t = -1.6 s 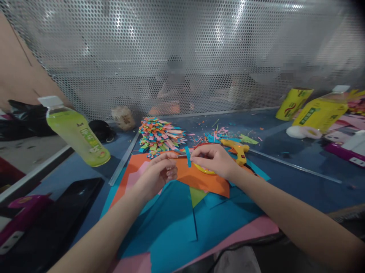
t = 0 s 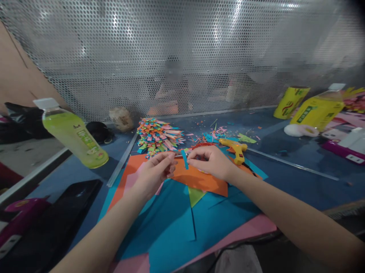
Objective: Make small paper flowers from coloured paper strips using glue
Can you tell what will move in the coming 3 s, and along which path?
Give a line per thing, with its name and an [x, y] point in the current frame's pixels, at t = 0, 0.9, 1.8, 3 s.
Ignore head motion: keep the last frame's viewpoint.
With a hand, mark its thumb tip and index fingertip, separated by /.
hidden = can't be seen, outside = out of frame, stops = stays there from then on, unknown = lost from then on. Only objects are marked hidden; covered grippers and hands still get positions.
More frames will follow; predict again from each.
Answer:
small blue paper strip: [185, 159] [197, 140] [191, 148] [191, 148]
left hand: [175, 154]/[177, 156] [173, 167]/[177, 163] [171, 172]/[176, 154] [172, 169]/[178, 149]
right hand: [189, 162]/[190, 167] [200, 143]/[199, 148] [195, 153]/[195, 157] [194, 152]/[194, 157]

